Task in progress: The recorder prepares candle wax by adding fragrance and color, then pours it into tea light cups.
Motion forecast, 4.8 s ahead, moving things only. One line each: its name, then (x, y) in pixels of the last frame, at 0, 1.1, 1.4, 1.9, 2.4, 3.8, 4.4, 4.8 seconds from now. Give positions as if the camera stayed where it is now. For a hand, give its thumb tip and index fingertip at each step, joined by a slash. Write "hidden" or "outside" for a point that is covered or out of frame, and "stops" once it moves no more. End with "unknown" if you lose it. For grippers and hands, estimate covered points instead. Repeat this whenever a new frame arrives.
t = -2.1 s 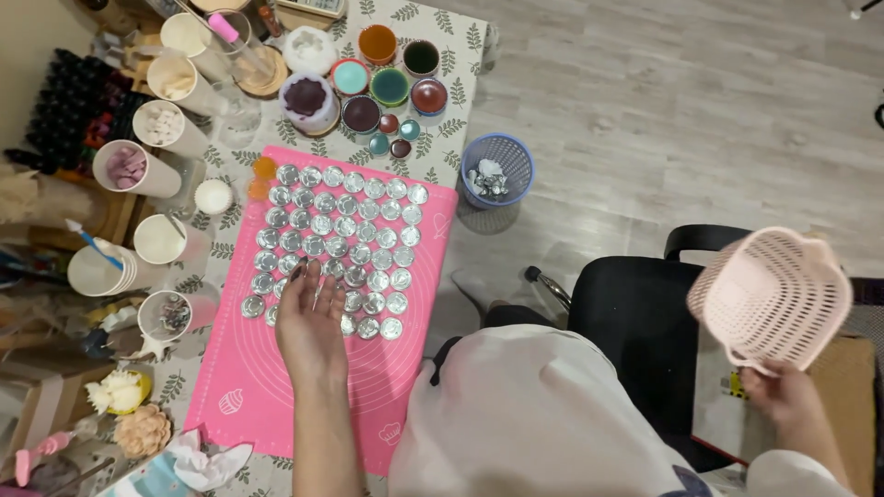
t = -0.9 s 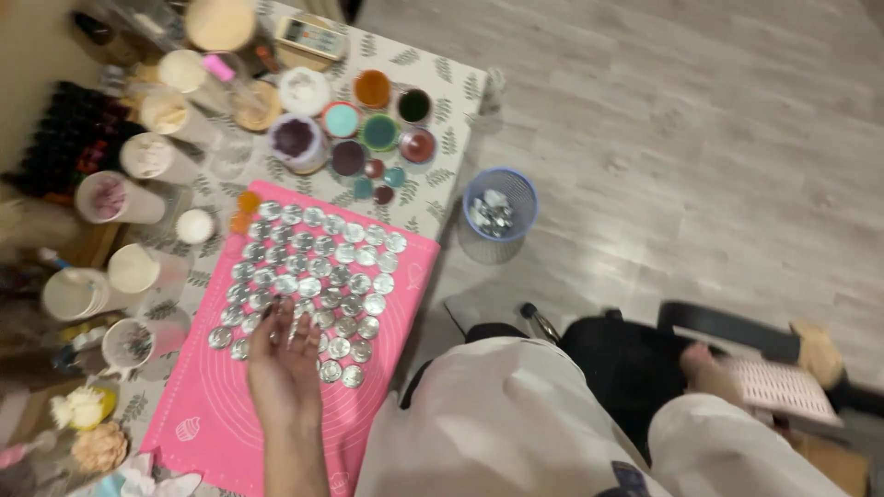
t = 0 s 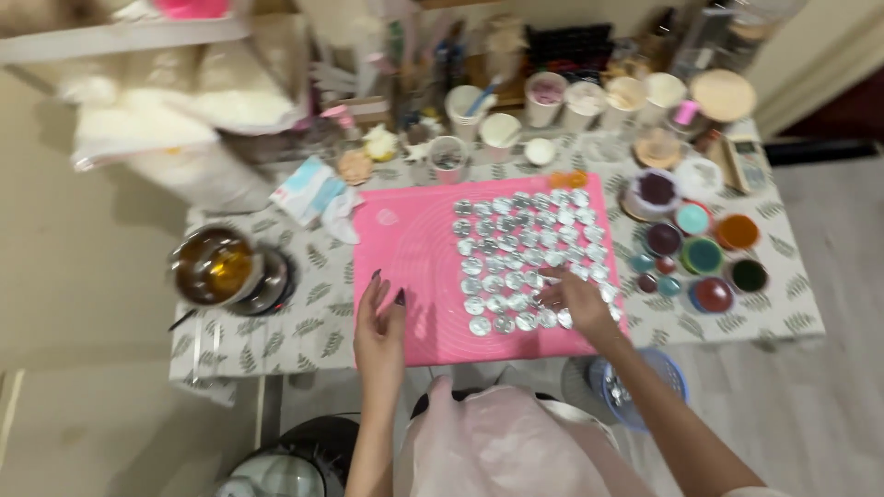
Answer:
white tissue: (340, 217) (340, 217) (321, 225) (330, 229) (316, 226) (473, 281) hidden hidden
left hand: (394, 304)/(380, 277) (64, 317)/(66, 297) (25, 335)/(23, 321) (45, 333)/(46, 318) (69, 333)/(67, 318) (487, 282)/(495, 252) (558, 222)/(554, 202) (535, 221)/(563, 210)
right hand: (561, 282)/(541, 280) (350, 214)/(359, 212) (310, 198)/(338, 204) (321, 205)/(341, 214) (311, 206)/(335, 207) (482, 305)/(475, 288) (572, 281)/(569, 248) (566, 269)/(564, 247)

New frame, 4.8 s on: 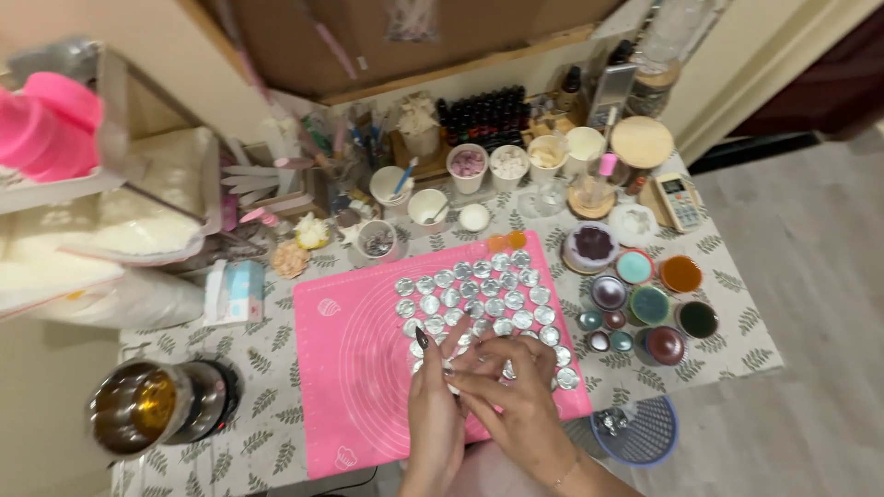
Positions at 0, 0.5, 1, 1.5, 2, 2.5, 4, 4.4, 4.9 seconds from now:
white tissue: hidden hidden (275, 442) (280, 347) (316, 264) (289, 255) stops
long metal spoon: (437, 213) (437, 213) (437, 213) (437, 213) (437, 213) (437, 213) (494, 265) (256, 309) (68, 390)
paper cup of wick scraps: (377, 240) (377, 240) (377, 240) (377, 240) (377, 240) (377, 240) (360, 249) (215, 455) outside
left hand: (425, 345)/(460, 318) (356, 375)/(357, 345) (265, 407)/(257, 365) (264, 378)/(248, 353) (244, 416)/(216, 393) (278, 396)/(254, 358) (362, 260)/(325, 250) (200, 459)/(134, 443) outside
right hand: (463, 398)/(454, 378) (383, 421)/(374, 393) (289, 448)/(277, 420) (285, 351)/(279, 338) (311, 272)/(322, 254) (411, 231)/(430, 219) (531, 269)/(521, 264) (293, 305)/(288, 299) (89, 390)/(75, 382)

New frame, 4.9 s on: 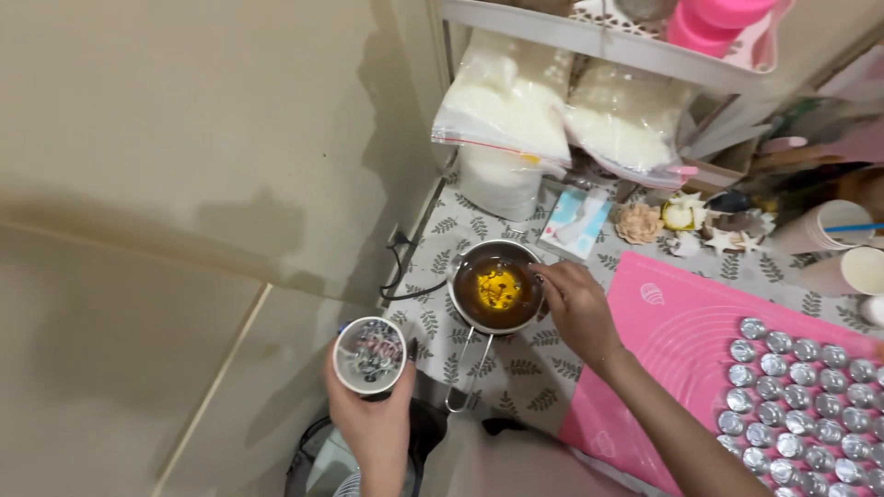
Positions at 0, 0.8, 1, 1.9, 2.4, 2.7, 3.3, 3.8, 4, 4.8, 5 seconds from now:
long metal spoon: (522, 268) (515, 304) (514, 309) (509, 320) (513, 325) (515, 321) (492, 340) (518, 319) (498, 340) (524, 303) (512, 315)
paper cup of wick scraps: (370, 355) (396, 333) (400, 330) (404, 335) (424, 341) (446, 335) (461, 333) stops
left hand: (407, 361)/(345, 337) (425, 344)/(376, 314) (429, 343)/(382, 311) (430, 350)/(385, 319) (444, 358)/(409, 318) (455, 359)/(434, 312) (471, 358)/(451, 310) stops
right hand: (544, 282)/(534, 266) (542, 322)/(530, 307) (534, 324)/(523, 309) (532, 340)/(516, 325) (543, 340)/(528, 327) (553, 334)/(538, 325) (532, 353)/(518, 336) (556, 336)/(545, 320) (544, 354)/(531, 340) (539, 321)/(535, 307) (531, 336)/(524, 320)

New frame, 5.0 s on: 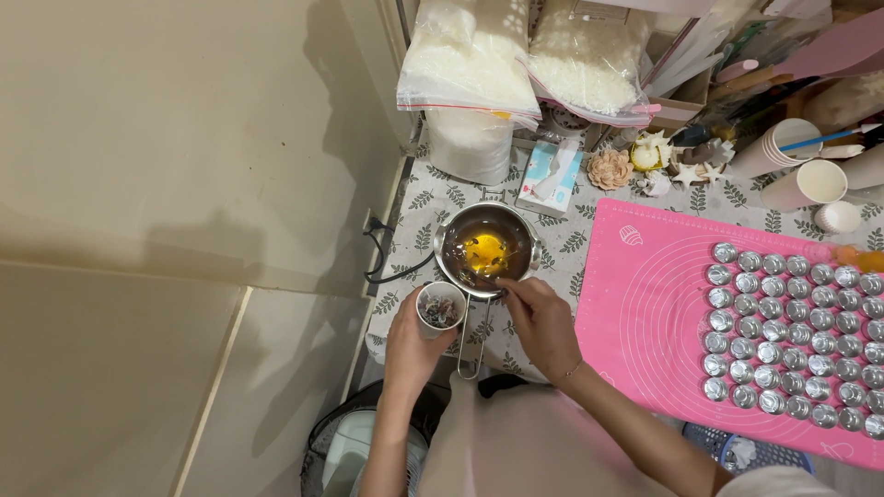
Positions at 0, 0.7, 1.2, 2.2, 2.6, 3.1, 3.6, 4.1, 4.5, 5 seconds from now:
long metal spoon: (488, 279) (486, 289) (474, 310) (483, 286) (483, 288) (495, 289) (478, 301) (488, 264) (483, 289) (484, 292)
right hand: (510, 297)/(501, 282) (511, 305)/(501, 289) (508, 333)/(492, 315) (508, 304)/(499, 288) (510, 307)/(499, 289) (530, 299)/(517, 288) (508, 318)/(494, 300) (509, 277)/(501, 264) (512, 306)/(500, 293) (514, 310)/(503, 296)

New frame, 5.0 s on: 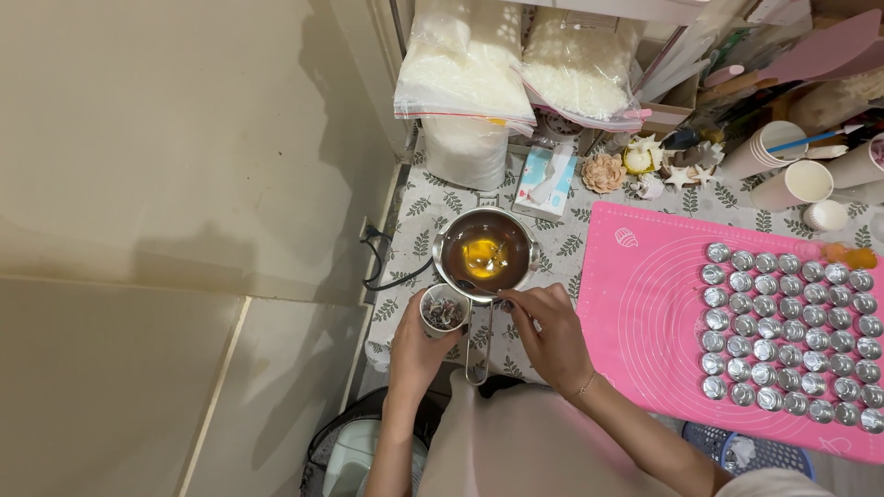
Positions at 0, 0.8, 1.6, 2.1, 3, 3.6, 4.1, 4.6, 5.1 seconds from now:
long metal spoon: (482, 291) (515, 260) (491, 287) (483, 293) (474, 310) (480, 296) (488, 271) (499, 273) (488, 262)
right hand: (513, 308)/(501, 294) (545, 278)/(534, 262) (517, 300)/(507, 288) (510, 310)/(498, 294) (513, 325)/(499, 307) (515, 314)/(502, 296) (519, 288)/(510, 274) (536, 289)/(524, 275) (510, 274)/(500, 261)

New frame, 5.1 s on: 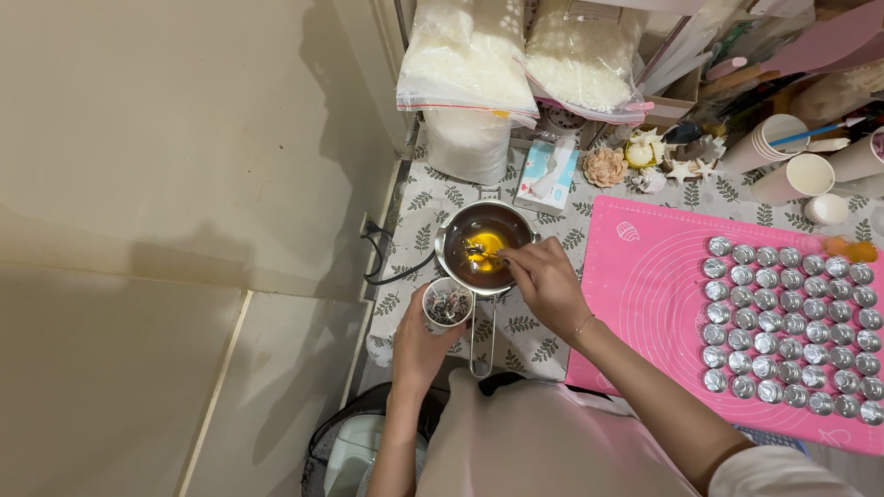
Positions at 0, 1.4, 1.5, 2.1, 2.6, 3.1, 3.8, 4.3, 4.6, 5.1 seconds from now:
long metal spoon: (489, 255) (486, 282) (486, 283) (472, 317) (508, 254) (503, 273) (488, 266) (490, 280) (495, 274) (494, 283)
right hand: (511, 267)/(502, 253) (507, 295)/(498, 283) (508, 295)/(499, 283) (509, 336)/(493, 317) (536, 267)/(526, 255) (531, 285)/(521, 274) (514, 284)/(505, 270) (515, 293)/(506, 282) (522, 288)/(513, 275) (516, 297)/(507, 288)

